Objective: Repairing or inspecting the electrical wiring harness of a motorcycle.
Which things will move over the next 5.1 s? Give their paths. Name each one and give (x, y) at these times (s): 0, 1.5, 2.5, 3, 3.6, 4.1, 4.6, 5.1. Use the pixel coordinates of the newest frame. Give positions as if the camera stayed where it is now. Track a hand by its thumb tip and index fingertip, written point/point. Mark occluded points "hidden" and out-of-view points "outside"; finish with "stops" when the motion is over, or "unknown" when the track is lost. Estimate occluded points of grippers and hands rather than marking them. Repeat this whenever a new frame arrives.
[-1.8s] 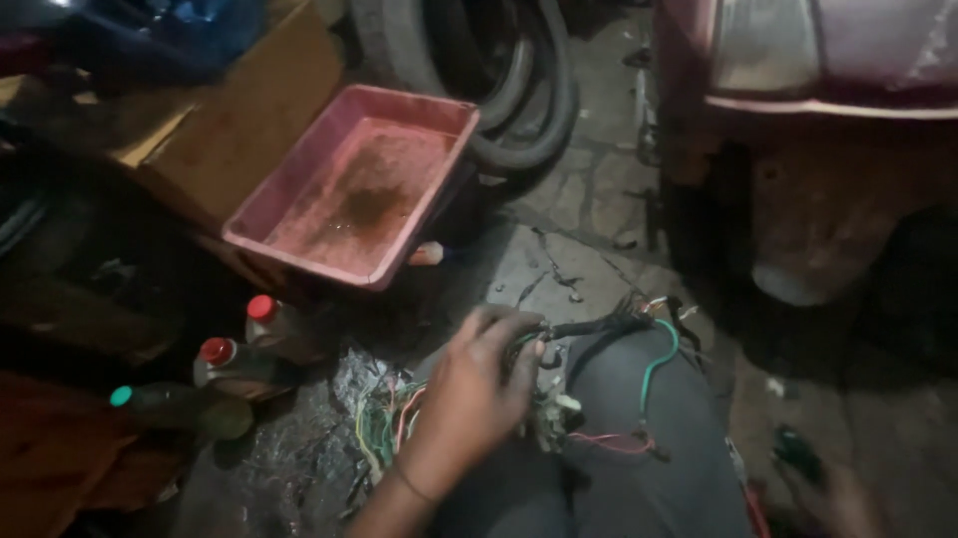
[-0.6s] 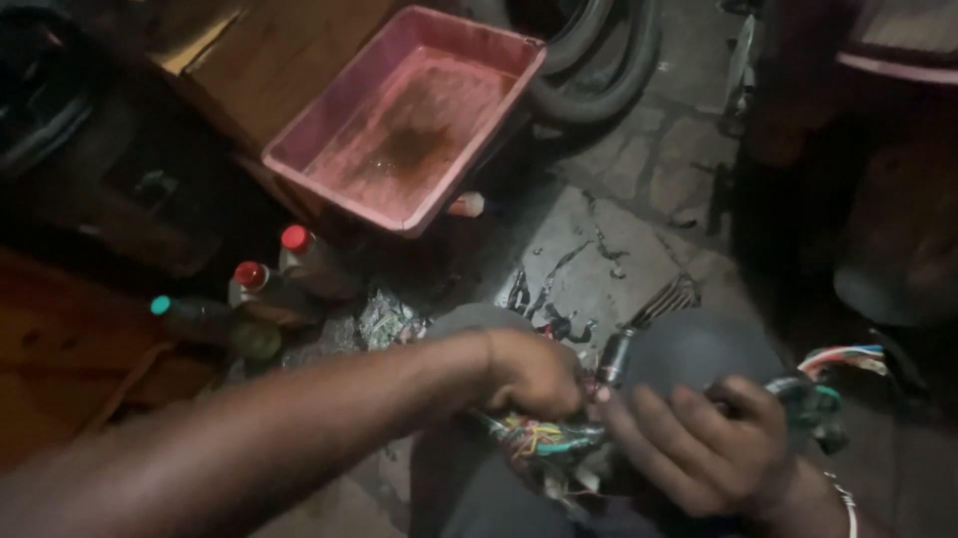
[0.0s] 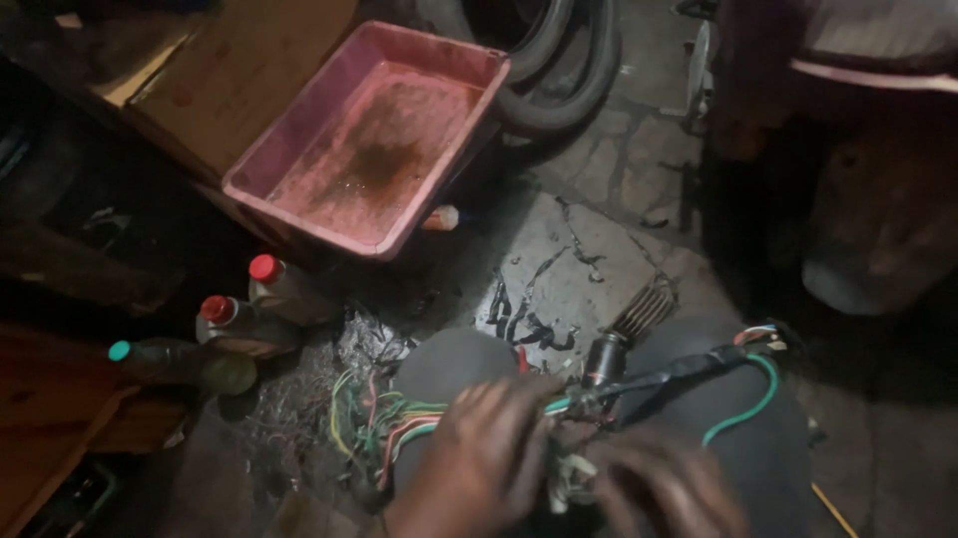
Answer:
motorcycle wiring harness with multicolored wires and black tape: (561, 407) (551, 378) (594, 460) (512, 291) (551, 432) (540, 444) (550, 448) (558, 422)
left hand: (540, 431)/(549, 384) (551, 389)/(549, 360) (596, 446)/(560, 430) (512, 297)/(516, 298) (545, 473)/(563, 425) (539, 408)/(522, 426) (531, 450)/(537, 431) (547, 390)/(536, 397)
right hand: (599, 472)/(612, 445) outside/(676, 516) (623, 515)/(643, 524) unknown

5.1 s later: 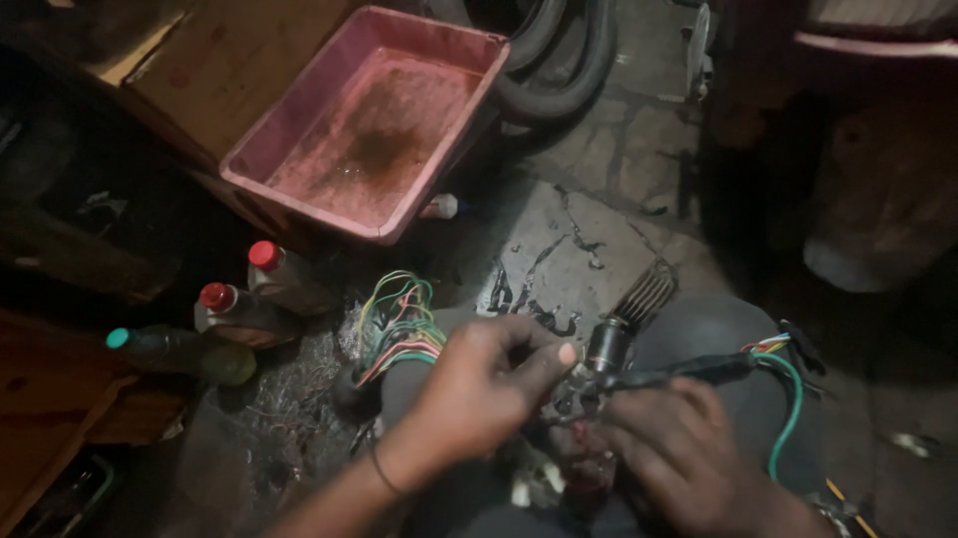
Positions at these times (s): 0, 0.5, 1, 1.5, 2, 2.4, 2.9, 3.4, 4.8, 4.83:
motorcycle wiring harness with multicolored wires and black tape: (581, 389) (574, 436) (585, 439) (585, 438) (558, 442) (573, 407) (571, 389) (578, 435) (597, 423) (594, 415)
left hand: (570, 356)/(557, 365) (581, 476)/(561, 431) (558, 469)/(562, 439) (576, 419)/(553, 417) (584, 470)/(561, 428) (577, 456)/(571, 408) (560, 385)/(539, 383) (592, 475)/(535, 461) (586, 442)/(578, 382) (585, 439)/(578, 386)

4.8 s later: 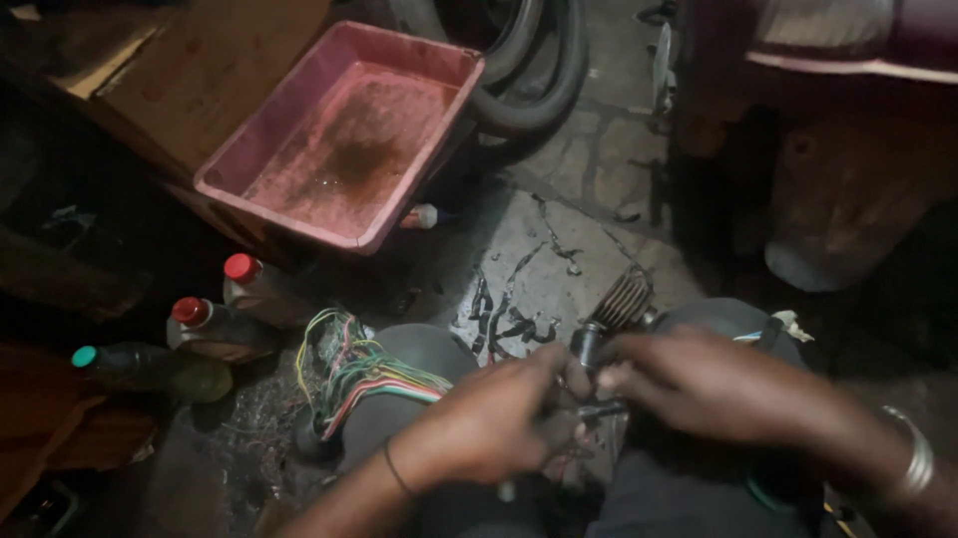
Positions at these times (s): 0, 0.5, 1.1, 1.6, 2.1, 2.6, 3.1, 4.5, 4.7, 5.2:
motorcycle wiring harness with multicolored wires and black tape: (584, 411) (566, 392) (573, 384) (602, 379) (577, 392) (553, 385) (554, 372) (563, 417) (564, 416) (566, 398)
left hand: (577, 432)/(568, 383) (561, 405)/(559, 379) (564, 396)/(569, 372) (609, 402)/(599, 373) (588, 417)/(591, 387) (544, 392)/(525, 404) (544, 368)/(532, 396) (542, 466)/(535, 449) (545, 459)/(539, 446) (528, 418)/(542, 378)
right hand: (609, 391)/(608, 387) (615, 362)/(595, 349) outside/(652, 513) (671, 374)/(655, 318) (689, 441)/(701, 427) (637, 408)/(590, 366) (558, 418)/(573, 375) (594, 402)/(578, 383) (591, 405)/(582, 396) (650, 470)/(627, 438)

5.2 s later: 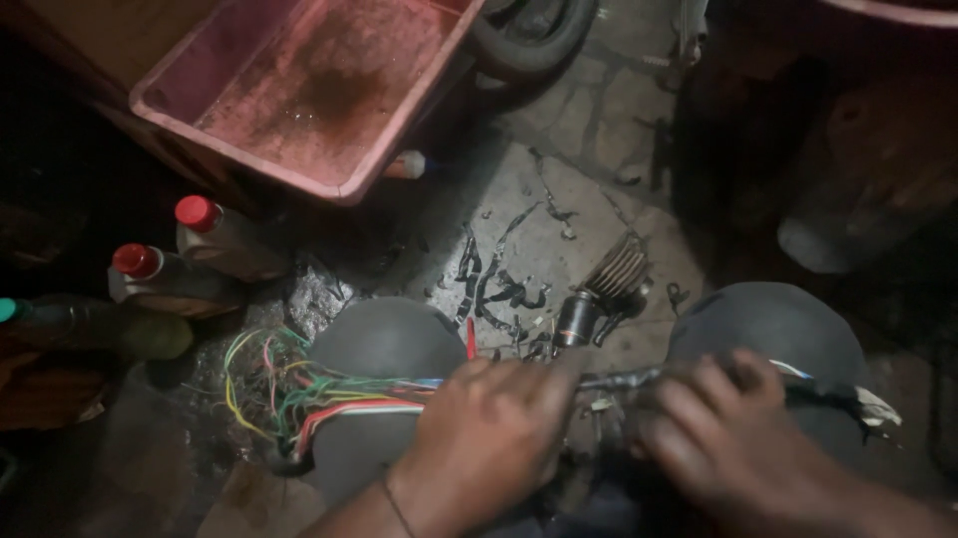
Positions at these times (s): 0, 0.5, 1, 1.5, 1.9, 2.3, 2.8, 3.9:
motorcycle wiring harness with multicolored wires and black tape: (587, 383) (571, 362) (543, 337) (568, 328) (572, 328) (568, 327) (571, 334) (582, 382)
left hand: (554, 408)/(571, 365) (566, 370)/(560, 358) (554, 358)/(568, 305) (553, 342)/(551, 311) (555, 335)/(563, 317) (555, 331)/(566, 324) (553, 337)/(571, 332) (598, 397)/(603, 370)
right hand: (665, 458)/(644, 424) (580, 414)/(582, 398) (679, 481)/(656, 423) (600, 328)/(580, 333) (596, 323)/(588, 330) (592, 316)/(572, 330) (639, 332)/(599, 333) (614, 384)/(628, 374)

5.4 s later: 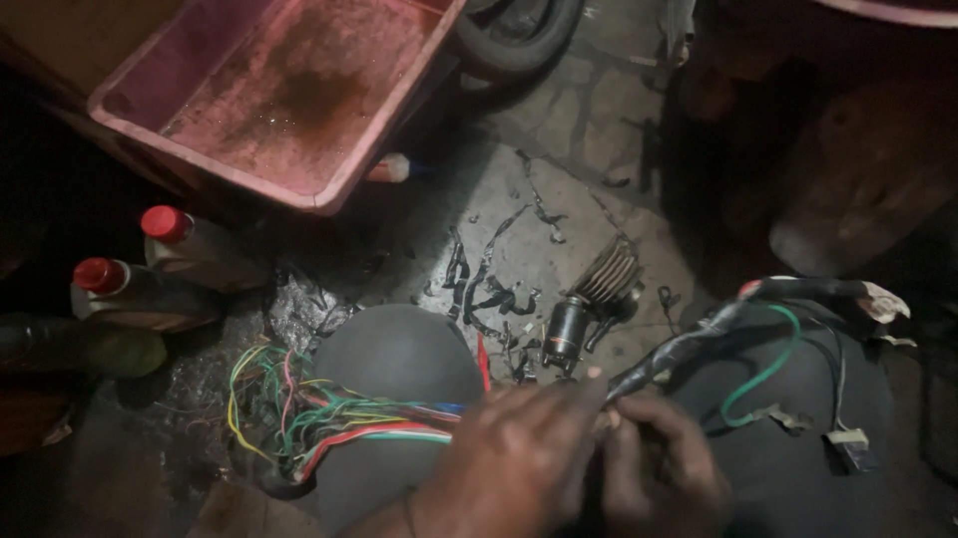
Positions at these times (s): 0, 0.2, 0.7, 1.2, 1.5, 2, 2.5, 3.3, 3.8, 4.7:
motorcycle wiring harness with multicolored wires and black tape: (591, 400) (593, 401) (595, 404) (595, 404) (595, 411) (598, 422) (628, 466) (633, 492) (615, 491) (643, 505)
left hand: (589, 435)/(594, 376) (584, 436)/(593, 375) (587, 439)/(592, 378) (580, 444)/(593, 376) (593, 439)/(609, 359) (608, 452)/(614, 370) (644, 488)/(625, 445) outside (623, 512)/(619, 461) outside/(654, 519)
right hand: (619, 421)/(625, 403) (615, 428)/(614, 411) (622, 429)/(623, 409) (621, 425)/(619, 412) (627, 428)/(648, 406) (624, 416)/(615, 397) (631, 417)/(626, 405) (694, 496)/(664, 456) (634, 488)/(618, 451) (699, 527)/(669, 474)

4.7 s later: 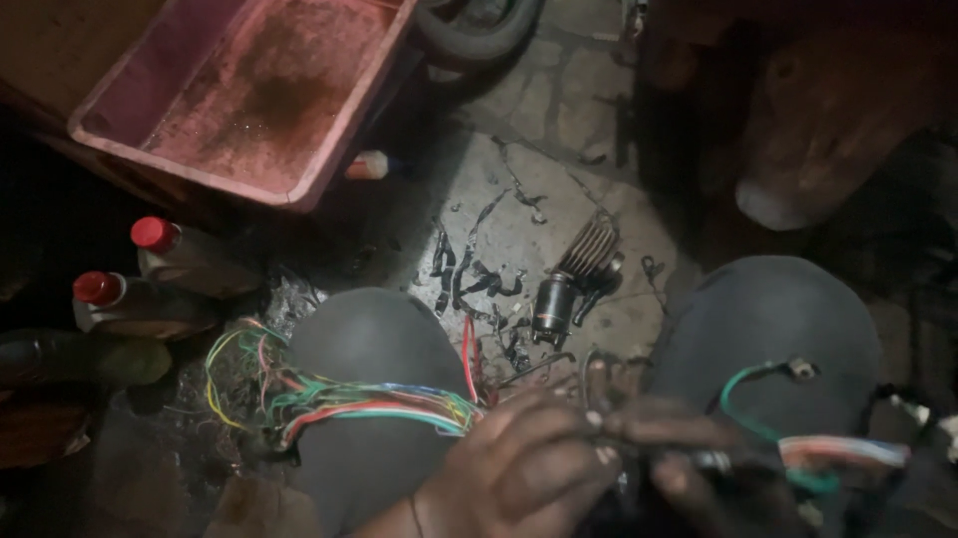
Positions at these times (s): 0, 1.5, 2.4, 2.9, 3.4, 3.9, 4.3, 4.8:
motorcycle wiring harness with multicolored wires and black tape: (606, 448) (593, 408) (575, 408) (587, 390) (574, 347) (564, 323) (563, 314) (556, 343)
left hand: (598, 483)/(611, 457) (563, 451)/(579, 426) (569, 391)/(559, 387) (575, 407)/(586, 374) (573, 353)/(558, 355) (554, 317)/(553, 359) (553, 310)/(553, 352) (553, 356)/(535, 342)
right hand: (664, 466)/(635, 418) (630, 402)/(601, 379) (613, 371)/(594, 355) (574, 403)/(591, 325) (602, 357)/(585, 354) (591, 349)/(573, 343) (579, 335)/(563, 329) (603, 346)/(580, 323)

